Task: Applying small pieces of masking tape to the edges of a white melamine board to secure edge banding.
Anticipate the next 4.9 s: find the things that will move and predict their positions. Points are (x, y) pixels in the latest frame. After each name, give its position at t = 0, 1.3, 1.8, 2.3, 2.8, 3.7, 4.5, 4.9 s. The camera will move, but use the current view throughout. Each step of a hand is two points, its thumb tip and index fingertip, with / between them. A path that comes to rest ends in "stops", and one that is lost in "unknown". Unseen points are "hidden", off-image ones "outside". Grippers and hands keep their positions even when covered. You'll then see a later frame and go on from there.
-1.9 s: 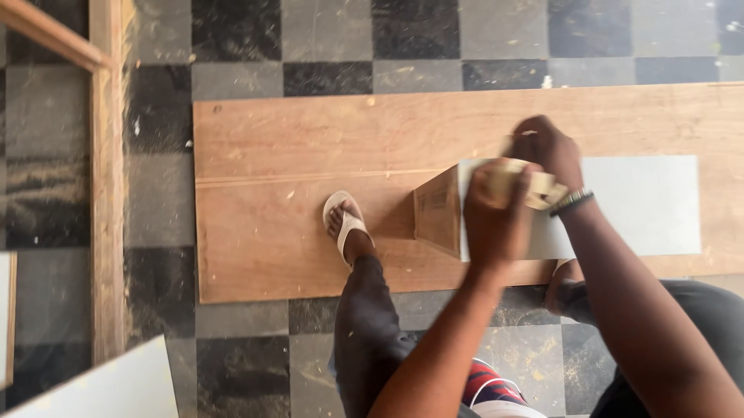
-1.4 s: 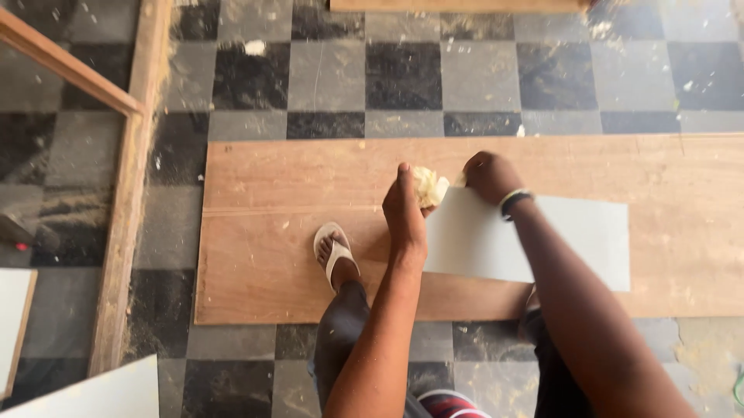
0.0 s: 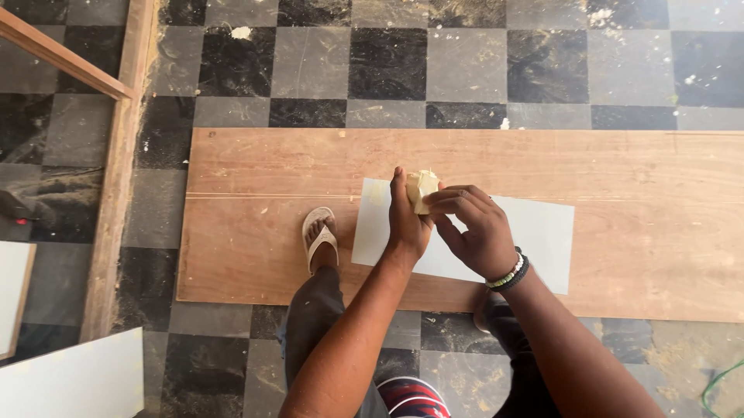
crumpled ball of masking tape: (422, 190) (378, 198) (371, 199) (378, 198) (373, 197) (377, 201) (383, 204) (379, 196)
left hand: (392, 172)/(427, 175) (362, 175)/(377, 175) (350, 175)/(366, 179) (359, 174)/(373, 176) (354, 172)/(368, 177) (360, 177)/(371, 177) (370, 179)/(378, 182) (349, 181)/(376, 176)
right hand: (433, 214)/(435, 208) (422, 195)/(421, 182) (418, 207)/(416, 202) (405, 203)/(406, 198) (394, 209)/(394, 201) (403, 183)/(416, 182) (429, 149)/(436, 149) (378, 212)/(383, 188)

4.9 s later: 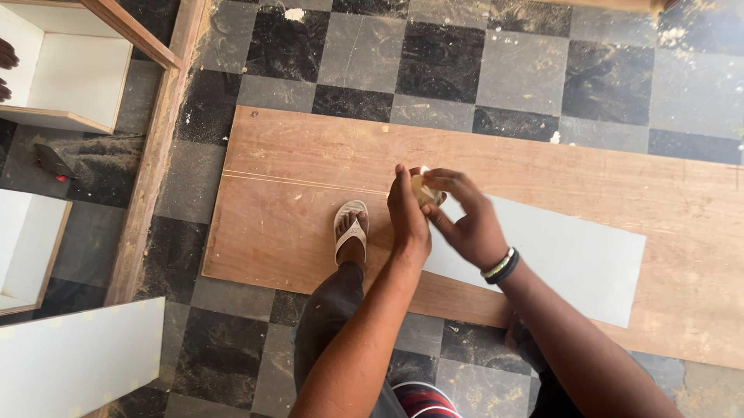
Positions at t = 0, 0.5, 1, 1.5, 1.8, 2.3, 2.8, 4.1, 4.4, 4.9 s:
crumpled ball of masking tape: (424, 190) (523, 216) (511, 266) (506, 257) (511, 240) (510, 234) (512, 237) (518, 226) (525, 239) (549, 341)
left hand: (394, 172)/(419, 171) (511, 214)/(494, 203) (454, 225)/(440, 191) (430, 213)/(430, 208) (436, 214)/(442, 183) (444, 185)/(441, 184) (419, 168)/(423, 169) (398, 171)/(397, 167) (449, 189)/(444, 192) (588, 408)/(557, 351)
right hand: (424, 207)/(433, 183) (539, 191)/(515, 195) (505, 241)/(496, 247) (500, 232)/(492, 237) (511, 215)/(501, 219) (512, 211)/(503, 212) (514, 212)/(503, 216) (520, 201)/(509, 205) (541, 215)/(515, 217) (582, 300)/(530, 292)

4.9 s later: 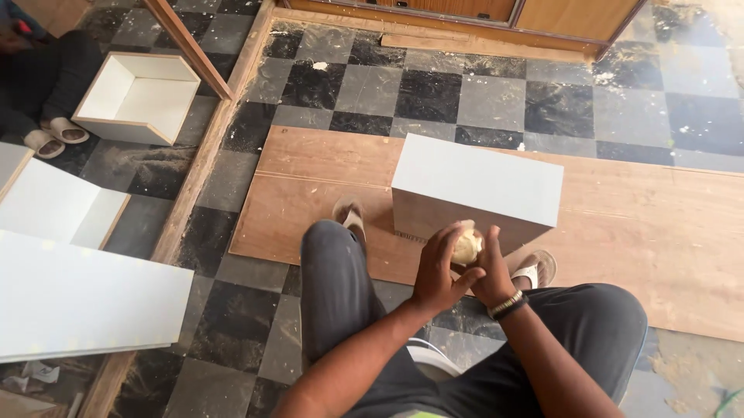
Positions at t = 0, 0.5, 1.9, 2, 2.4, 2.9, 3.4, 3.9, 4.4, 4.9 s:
crumpled ball of masking tape: (466, 245) (458, 293) (446, 274) (452, 270) (441, 273) (439, 270) (418, 283) (334, 272) (320, 275) (250, 276)
long white board with taped edges: (64, 300) (64, 300) (64, 300) (64, 300) (64, 300) (64, 300) (64, 300) (64, 300) (64, 300) (54, 237)
left hand: (481, 266)/(458, 227) (456, 280)/(467, 280) (431, 255)/(448, 265) (444, 261)/(452, 258) (453, 262)/(457, 262) (447, 263)/(454, 259) (420, 257)/(424, 275) (292, 270)/(323, 231) (228, 260)/(252, 246) outside
right hand: (495, 227)/(462, 229) (480, 249)/(448, 253) (451, 273)/(441, 255) (463, 268)/(450, 250) (454, 266)/(447, 249) (449, 274)/(444, 250) (438, 273)/(432, 241) (334, 293)/(330, 264) (309, 247)/(308, 263) (241, 262)/(241, 268)

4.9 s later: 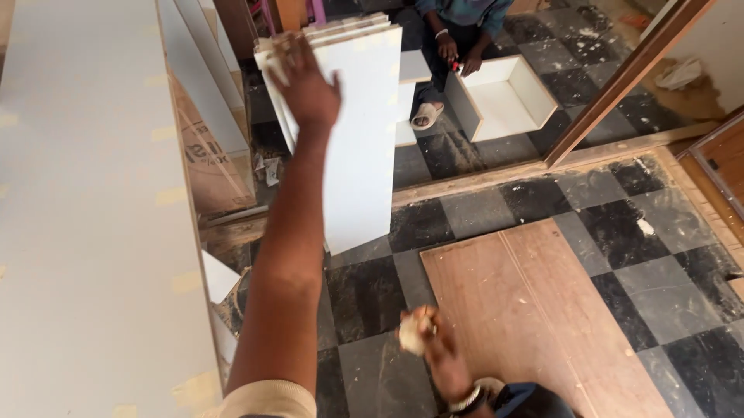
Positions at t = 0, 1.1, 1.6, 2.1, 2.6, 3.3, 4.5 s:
crumpled ball of masking tape: (414, 333) outside outside outside hidden hidden outside
long white board with taped edges: (349, 134) (408, 325) (455, 398) outside outside outside outside
left hand: (333, 72)/(298, 36) (351, 297)/(334, 290) (384, 327)/(392, 333) (563, 376)/(568, 369) outside outside outside
right hand: (425, 323)/(414, 315) (446, 373)/(439, 370) outside outside outside outside outside

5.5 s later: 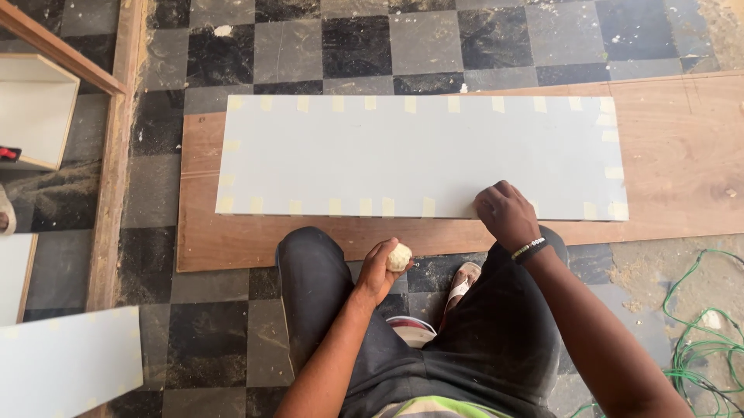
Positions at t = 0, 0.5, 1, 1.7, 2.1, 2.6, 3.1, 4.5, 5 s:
crumpled ball of masking tape: (398, 257) (409, 254) (423, 255) (409, 258) (404, 250) (413, 255) (412, 255) (414, 248) (418, 263)
left hand: (391, 239)/(399, 245) (397, 241)/(410, 242) (423, 250)/(426, 246) (422, 251)/(417, 253) (420, 249)/(388, 234) (424, 252)/(412, 242) (420, 248)/(412, 245) (403, 237)/(414, 238) (425, 255)/(421, 252)
right hand: (480, 203)/(481, 202) (491, 240)/(494, 239) (450, 268)/(464, 258) (431, 309)/(416, 275) (439, 226)/(444, 199) (437, 229)/(447, 212) (439, 227)/(449, 213) (433, 252)/(436, 226) (426, 285)/(431, 272)

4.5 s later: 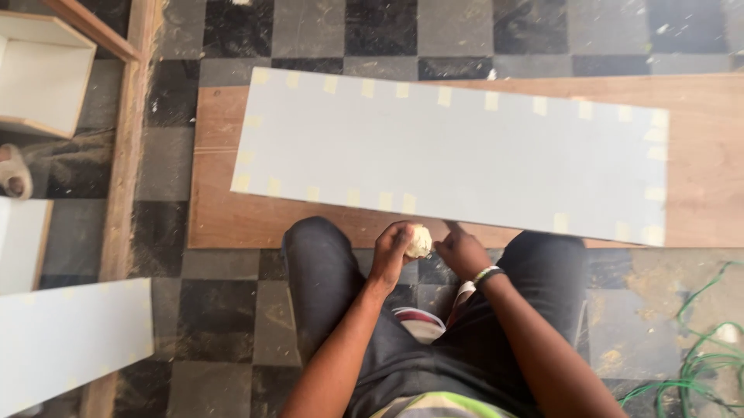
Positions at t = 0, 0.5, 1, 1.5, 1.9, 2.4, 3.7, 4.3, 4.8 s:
crumpled ball of masking tape: (417, 240) (421, 256) (379, 256) (384, 244) (385, 245) (380, 234) (408, 220) (416, 220) (398, 225)
left hand: (407, 228)/(419, 230) (429, 248)/(425, 245) (374, 237)/(378, 237) (397, 234)/(388, 231) (378, 219)/(387, 230) (383, 218)/(383, 218) (424, 231)/(413, 214) (437, 231)/(420, 214) (420, 221)/(395, 212)
right hand: (437, 246)/(442, 219) (427, 278)/(434, 266) (413, 292)/(394, 266) (420, 222)/(424, 187) (423, 214)/(436, 206) (422, 188)/(429, 187) (407, 249)/(412, 221) (430, 256)/(426, 241) (397, 216)/(399, 187)

